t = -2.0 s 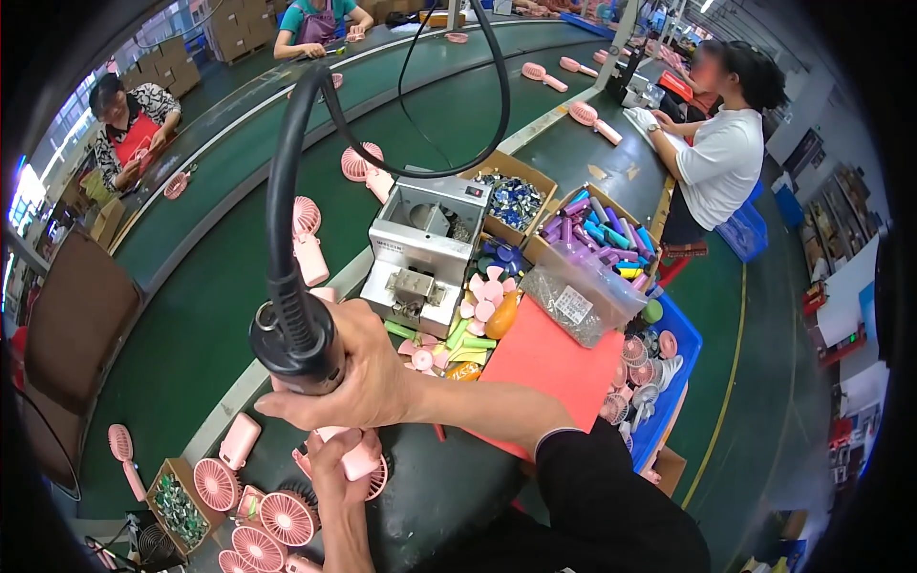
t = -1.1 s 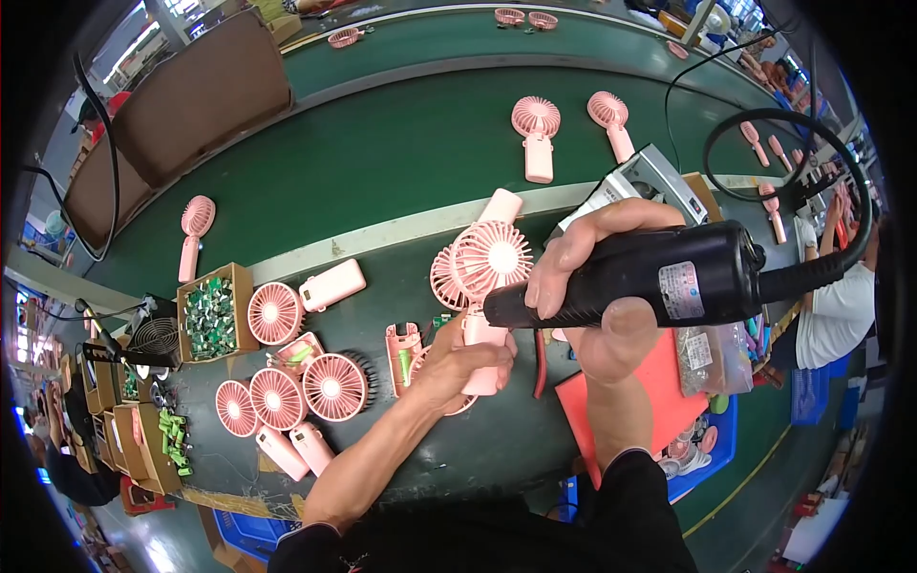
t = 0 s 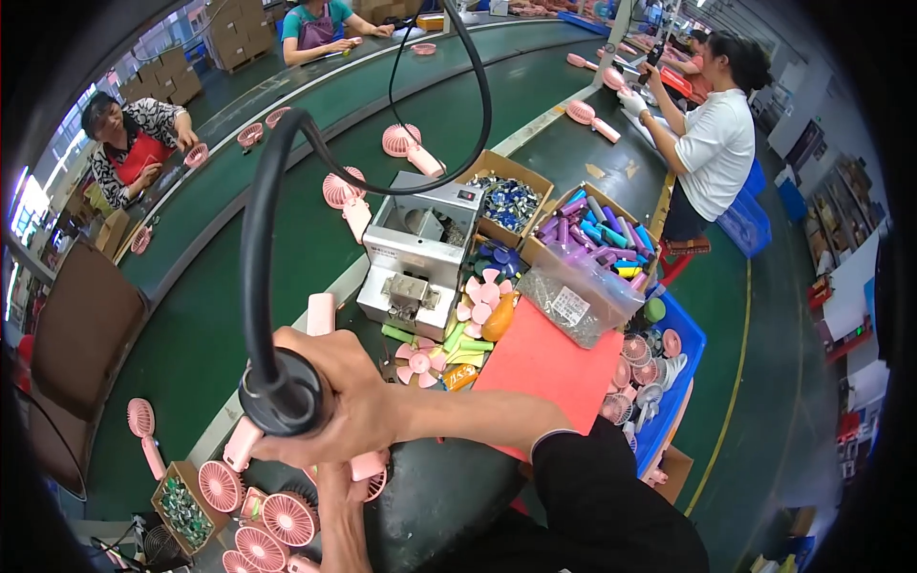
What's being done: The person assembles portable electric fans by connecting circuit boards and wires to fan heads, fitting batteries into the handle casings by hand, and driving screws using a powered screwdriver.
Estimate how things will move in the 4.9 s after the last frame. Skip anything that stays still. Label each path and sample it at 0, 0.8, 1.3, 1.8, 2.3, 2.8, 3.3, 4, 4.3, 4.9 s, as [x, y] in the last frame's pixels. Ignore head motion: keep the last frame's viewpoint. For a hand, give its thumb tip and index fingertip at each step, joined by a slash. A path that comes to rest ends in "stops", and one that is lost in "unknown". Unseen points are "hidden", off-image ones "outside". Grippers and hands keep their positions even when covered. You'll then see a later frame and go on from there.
black electric screwdriver: [289, 393] [413, 308] [414, 314] [413, 310] [435, 290] [452, 264] [436, 273] [429, 261] [411, 281] [304, 411]
pink handheld fan: [364, 461] [269, 400] [277, 411] [267, 415] [236, 401] [251, 271] stops
pink handheld fan: [321, 315] [321, 315] [321, 315] [321, 315] [321, 315] [321, 315] [321, 315] [326, 367] [223, 392] [280, 572]
left hand: [362, 437]/[357, 411] [328, 429]/[318, 415] [315, 435]/[323, 423] [308, 435]/[317, 425] [259, 403]/[283, 404] [242, 322]/[228, 306] unknown
right hand: [266, 455]/[257, 375] [477, 259]/[387, 210] [479, 280]/[386, 217] [479, 277]/[390, 216] [504, 244]/[412, 194] [539, 204]/[446, 163] [496, 204]/[401, 176] [465, 221]/[404, 191] [428, 243]/[366, 208] [327, 432]/[324, 387]

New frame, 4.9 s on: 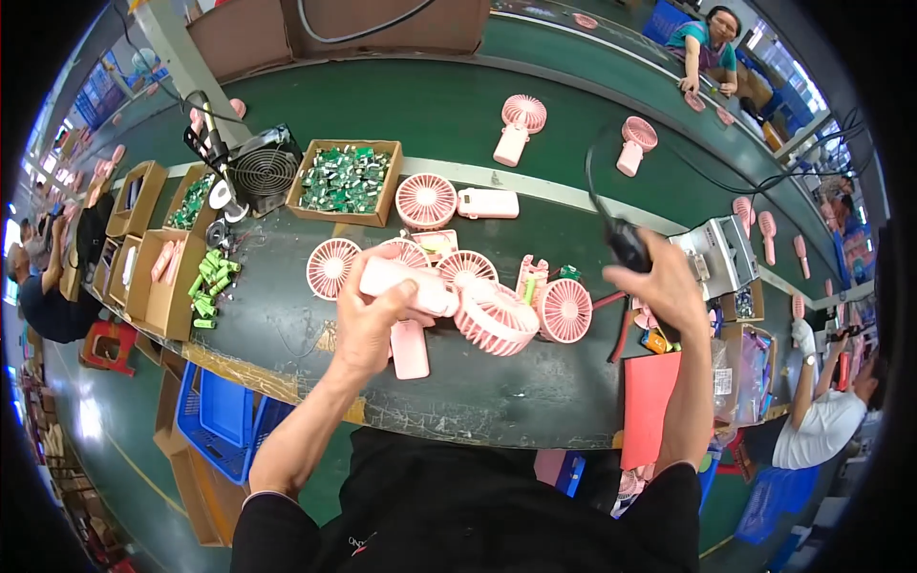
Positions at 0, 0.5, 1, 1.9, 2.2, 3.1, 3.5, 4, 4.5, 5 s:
black electric screwdriver: [628, 246] [651, 342] stops
pink handheld fan: [458, 304] [430, 357] [445, 327] [511, 354] [511, 354] [509, 346] [508, 344] [520, 353] [646, 479] [536, 338]
pink fan with open handle: [556, 305] [549, 303] [536, 242] stops
left hand: [409, 283]/[399, 249] [371, 363]/[367, 325] [394, 358]/[388, 317] [492, 387]/[499, 390] [489, 388]/[495, 391] [491, 389]/[499, 395] [465, 357]/[504, 399] [501, 401]/[501, 381] [547, 519]/[603, 456] [505, 385]/[512, 345]
right hand: [619, 272]/[639, 251] [555, 350]/[574, 284] [541, 260]/[566, 221] [556, 307]/[533, 293] [560, 306]/[535, 295] [552, 334]/[547, 293] [552, 331]/[540, 291] [547, 346]/[549, 286] [605, 315]/[562, 290] [611, 320]/[564, 287]

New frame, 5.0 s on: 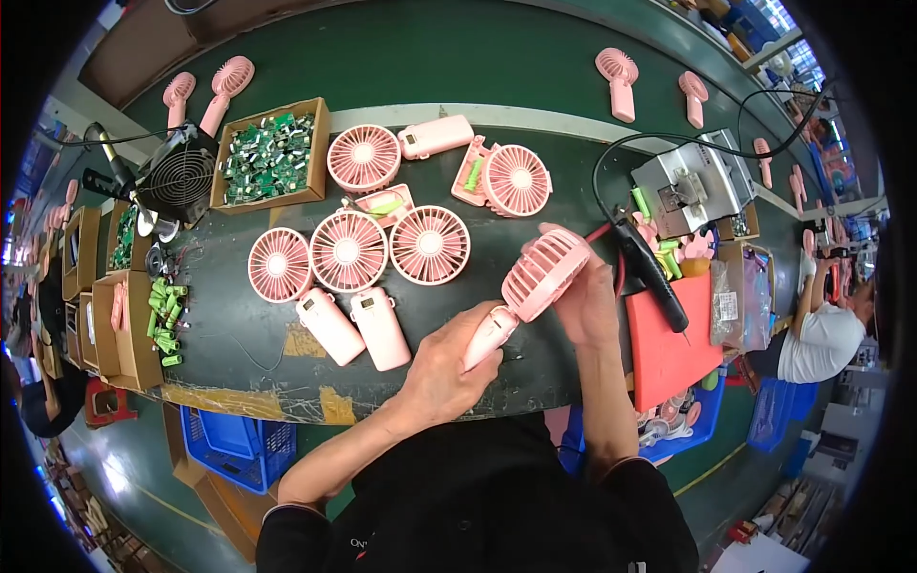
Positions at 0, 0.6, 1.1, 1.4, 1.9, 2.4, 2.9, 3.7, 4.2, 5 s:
black electric screwdriver: [651, 274] [651, 274] [651, 274] [651, 274] [651, 274] [651, 274] [651, 274] [651, 274] [636, 260] [682, 323]
pink handheld fan: [524, 298] [533, 301] [519, 307] [518, 308] [506, 303] [506, 308] [523, 315] [512, 310] stops
left hand: [499, 355]/[498, 309] [508, 348]/[509, 324] [497, 349]/[506, 342] [497, 350]/[505, 342] [470, 322]/[502, 352] [461, 317]/[514, 361] [496, 364]/[500, 330] [488, 354]/[483, 302] [523, 354]/[530, 335] [518, 350]/[525, 332]
right hand: [610, 267]/[546, 229] [579, 275]/[554, 243] [555, 283]/[553, 251] [554, 284]/[549, 251] [566, 290]/[552, 248] [542, 296]/[544, 241] [571, 305]/[545, 245] [538, 296]/[548, 256] [641, 280]/[656, 250] [742, 366]/[708, 244]

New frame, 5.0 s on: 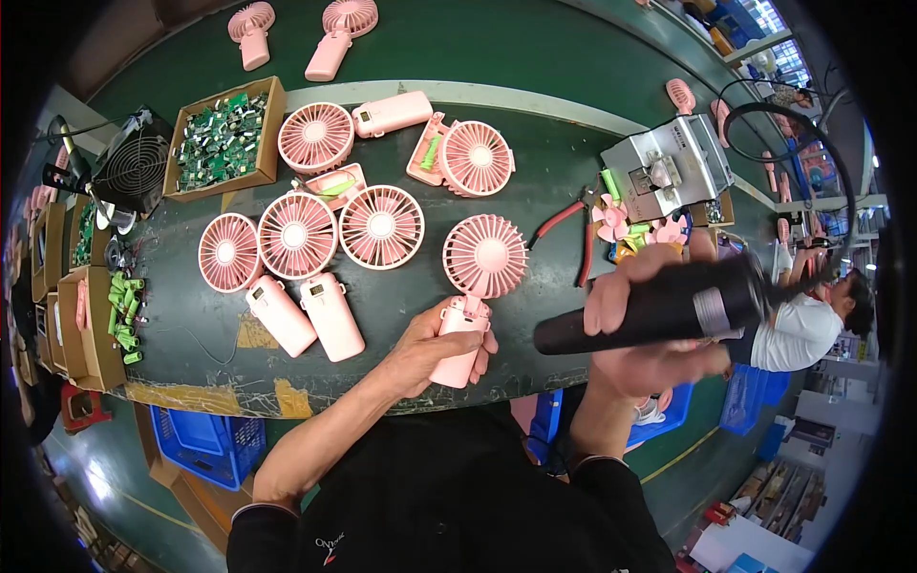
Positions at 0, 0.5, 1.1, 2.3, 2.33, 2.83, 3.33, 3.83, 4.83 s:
black electric screwdriver: [659, 308] [634, 314] [609, 349] [551, 340] [548, 343] [576, 167] [610, 235] stops
pink handheld fan: [477, 286] [471, 280] [478, 285] [466, 277] [470, 274] [470, 290] [485, 313] [490, 338] [489, 337]
left hand: [480, 336]/[487, 316] [479, 334]/[482, 311] [483, 348]/[487, 313] [474, 350]/[475, 305] [470, 352]/[470, 309] [471, 343]/[469, 311] [438, 337]/[474, 294] [450, 350]/[457, 307] [446, 356]/[453, 331]
right hand: [726, 357]/[688, 224] [682, 410]/[652, 221] [569, 400]/[601, 308] [469, 364]/[483, 309] [460, 368]/[484, 297] [558, 199]/[583, 179] [498, 359]/[496, 280] [496, 368]/[501, 309] [518, 371]/[495, 313]

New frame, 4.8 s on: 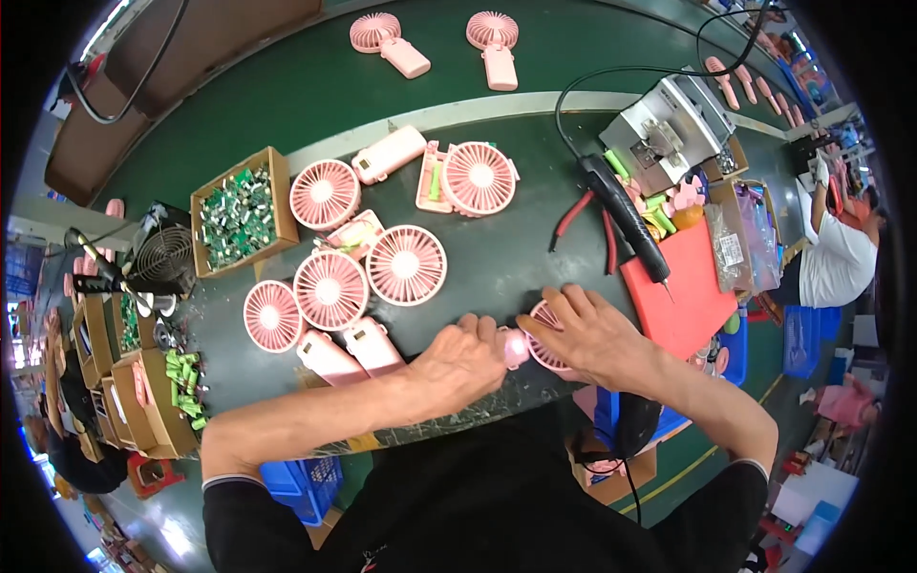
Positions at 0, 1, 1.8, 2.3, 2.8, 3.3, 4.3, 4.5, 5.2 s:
pink handheld fan: [530, 344] [531, 343] [490, 398] [478, 396] [457, 396] [444, 393] [438, 392] [438, 394] [458, 393]
left hand: [493, 368]/[495, 345] [503, 379]/[494, 336] [467, 418]/[459, 410] [436, 390]/[438, 372] [411, 388]/[416, 366] [383, 388]/[388, 364] [414, 391]/[384, 375] [418, 393]/[389, 379] [418, 396]/[411, 369]
right hand: [563, 371]/[530, 321] [562, 360]/[530, 315] [514, 402]/[501, 376] [496, 400]/[507, 354] [475, 401]/[476, 355] [471, 403]/[475, 348] [465, 410]/[462, 345] [460, 415]/[462, 347] [479, 401]/[481, 341]

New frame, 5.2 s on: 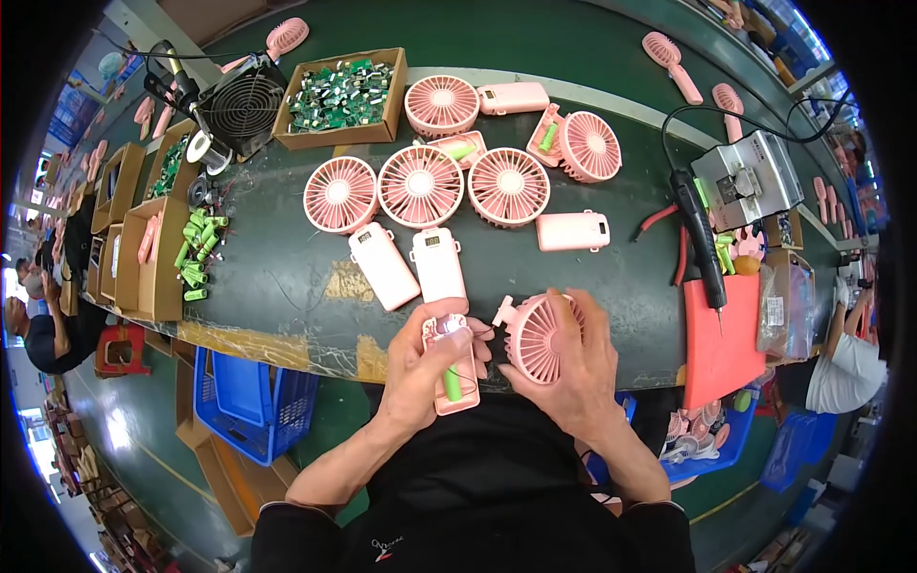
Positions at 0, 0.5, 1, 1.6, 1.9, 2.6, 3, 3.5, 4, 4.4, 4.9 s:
pink handheld fan: [509, 347] [507, 362] [516, 370] [516, 377] [507, 378] [511, 384] [517, 384] [507, 394] [494, 390] [505, 367] [537, 340]
left hand: [467, 335]/[465, 305] [444, 319]/[477, 317] [478, 346]/[495, 346] [495, 360]/[502, 361] [501, 374]/[501, 386] [484, 367]/[495, 374] [487, 387]/[499, 371] [496, 406]/[503, 397] [488, 379]/[491, 406] [499, 372]/[512, 385] [528, 343]/[543, 355]
right hand: [519, 368]/[555, 293] [527, 381]/[561, 305] [535, 391]/[558, 322] [538, 389]/[538, 335] [539, 392]/[528, 341] [543, 401]/[535, 348] [558, 395]/[542, 346] [550, 395]/[520, 361] [544, 392]/[496, 354] [549, 362]/[502, 334] [540, 384]/[544, 370]

